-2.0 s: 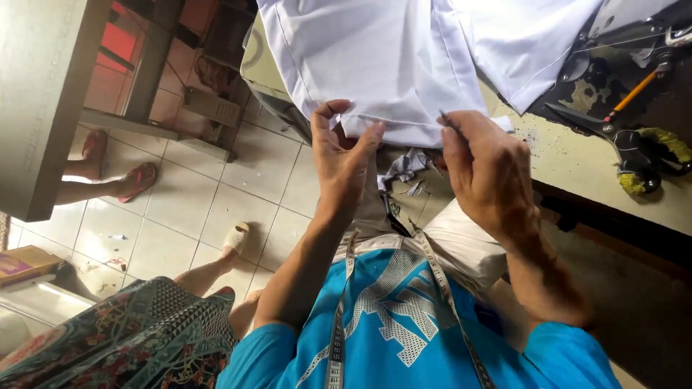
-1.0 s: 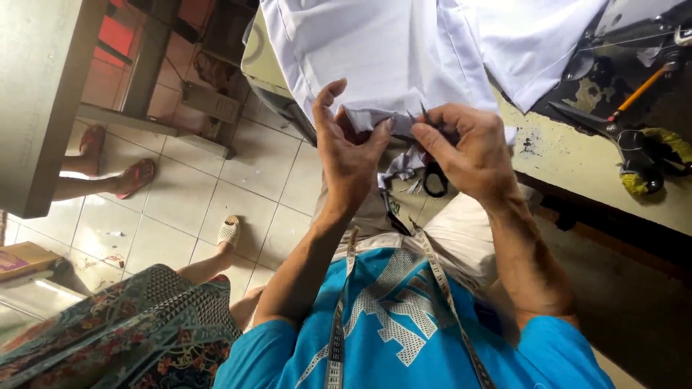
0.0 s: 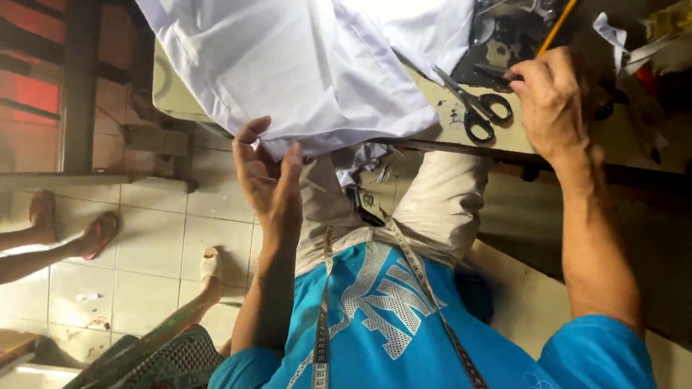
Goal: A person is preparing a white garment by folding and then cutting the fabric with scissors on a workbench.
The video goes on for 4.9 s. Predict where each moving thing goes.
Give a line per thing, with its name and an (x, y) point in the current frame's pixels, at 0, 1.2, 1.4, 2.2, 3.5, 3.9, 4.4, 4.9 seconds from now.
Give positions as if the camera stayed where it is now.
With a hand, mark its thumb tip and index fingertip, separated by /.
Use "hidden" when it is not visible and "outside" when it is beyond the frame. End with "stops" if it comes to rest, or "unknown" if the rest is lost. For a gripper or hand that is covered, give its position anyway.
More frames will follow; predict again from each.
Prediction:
white garment: (308, 65) (317, 79) (315, 80) (315, 76) (314, 44) stops
large shears with yellow-wrapped handles: (508, 77) (368, 209) (485, 176) (573, 99) stops
left hand: (295, 146)/(269, 125) (301, 160)/(275, 134) (296, 158)/(269, 135) (297, 149)/(261, 128) (289, 120)/(281, 90) (300, 98)/(314, 126) (311, 95)/(313, 130) (302, 95)/(303, 127)
right hand: (516, 80)/(516, 71) (322, 170)/(329, 183) (391, 151)/(396, 141) (330, 141)/(335, 144) (350, 97)/(338, 102) (336, 94)/(345, 84) (315, 109)/(320, 115) (342, 119)/(351, 115)

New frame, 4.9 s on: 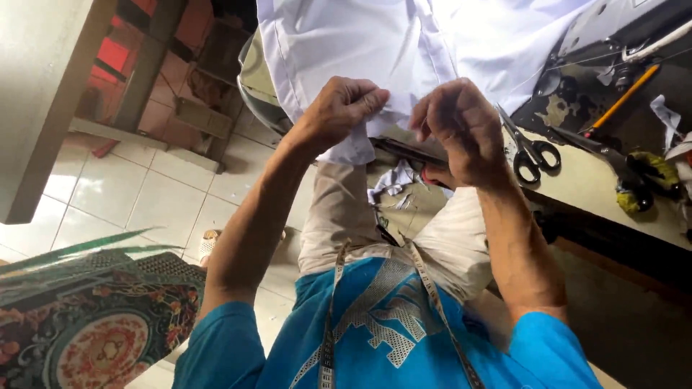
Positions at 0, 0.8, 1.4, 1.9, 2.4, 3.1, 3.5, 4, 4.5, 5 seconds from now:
white garment: (411, 54) (414, 54) (410, 81) (401, 82) (381, 82) (391, 82) (396, 80) (386, 87) (386, 90) (379, 97)
small black-handled scissors: (527, 148) (527, 148) (542, 165) (586, 159) stops
left hand: (390, 93)/(380, 123) (399, 87)/(387, 120) (420, 78)/(406, 88) unknown
right hand: (423, 121)/(429, 120) (416, 108)/(416, 113) (547, 141)/(548, 139) (444, 144)/(454, 115) (439, 103)/(450, 84) (431, 120)/(438, 122) (422, 127)/(431, 112) (433, 96)/(438, 98) (466, 60)/(476, 65) (412, 127)/(416, 113)

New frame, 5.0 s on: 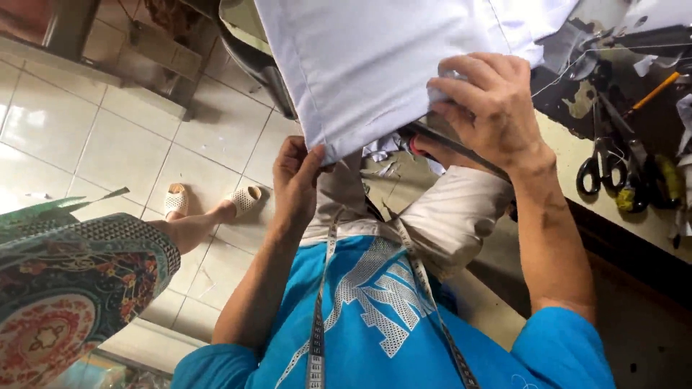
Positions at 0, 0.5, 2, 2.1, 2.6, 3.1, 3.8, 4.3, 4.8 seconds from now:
white garment: (395, 59) (394, 61) (431, 2) (434, 3) (443, 2) (443, 1) (444, 5) (438, 11) (439, 13)
left hand: (319, 147)/(314, 150) (320, 152)/(314, 151) (398, 38)/(399, 11) (414, 59)/(405, 56) (399, 56)/(353, 59) (394, 37)/(356, 55) (402, 50)/(369, 73) (399, 49)/(382, 66) (397, 82)/(394, 75)
right hand: (428, 101)/(434, 84) (433, 86)/(445, 94) (426, 67)/(420, 64) (429, 65)/(422, 65) (399, 71)/(404, 67) (408, 97)/(411, 102) (404, 73)/(410, 79) (413, 76)/(405, 82) (399, 90)/(425, 89)

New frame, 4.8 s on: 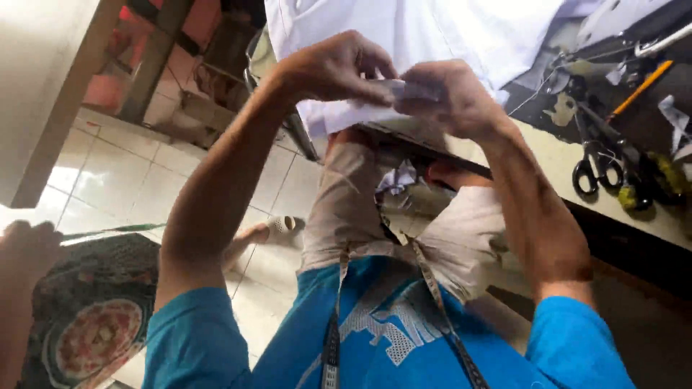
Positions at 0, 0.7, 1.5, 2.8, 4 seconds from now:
left hand: (390, 99)/(387, 95) (332, 38)/(338, 28) (389, 81)/(384, 82) (406, 108)/(391, 91) (407, 132)/(402, 111)
right hand: (394, 108)/(415, 105) (424, 62)/(427, 59) (420, 124)/(417, 109) (418, 105)/(418, 115) (413, 126)/(414, 133)

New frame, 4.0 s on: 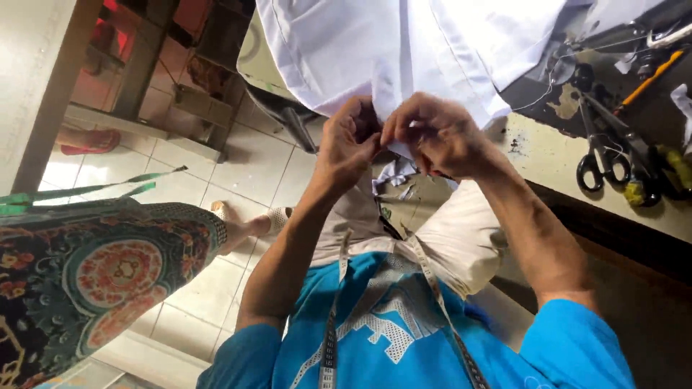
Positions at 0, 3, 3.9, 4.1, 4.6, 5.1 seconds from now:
white garment: (405, 56) (419, 234) (408, 151) (401, 152) (419, 141) (422, 148)
left hand: (397, 134)/(391, 112) (374, 37)/(354, 78) unknown
right hand: (402, 128)/(403, 136) (603, 171)/(618, 182) (509, 108)/(514, 116) (508, 103)/(511, 110) (539, 103)/(556, 96) (536, 120)/(542, 120)

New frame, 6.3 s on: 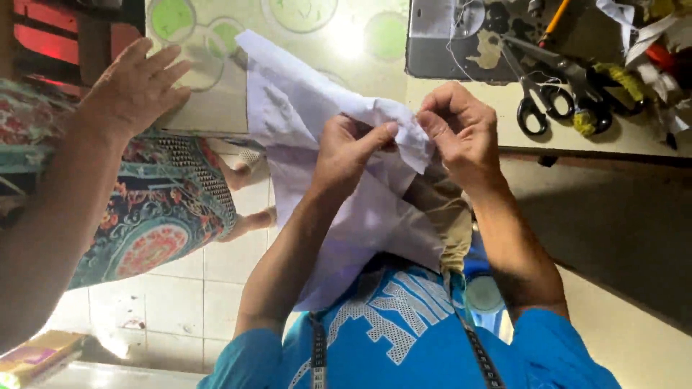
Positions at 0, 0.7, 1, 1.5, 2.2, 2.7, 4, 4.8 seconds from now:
white garment: (341, 178) (348, 176) (353, 177) (356, 176) (354, 175) (353, 174) (357, 179) (375, 180)
left hand: (396, 124)/(394, 123) (378, 86)/(377, 85) (404, 95)/(383, 55) (421, 78)/(408, 96) (422, 79)/(410, 95) (416, 76)/(393, 91) (412, 80)/(394, 98) (419, 89)/(407, 96)
right hand: (419, 111)/(420, 117) (399, 135)/(421, 100) (445, 93)/(445, 88) (457, 89)/(453, 80) (434, 87)/(439, 86) (424, 86)/(426, 93) (421, 85)/(429, 99) (450, 104)/(448, 108)

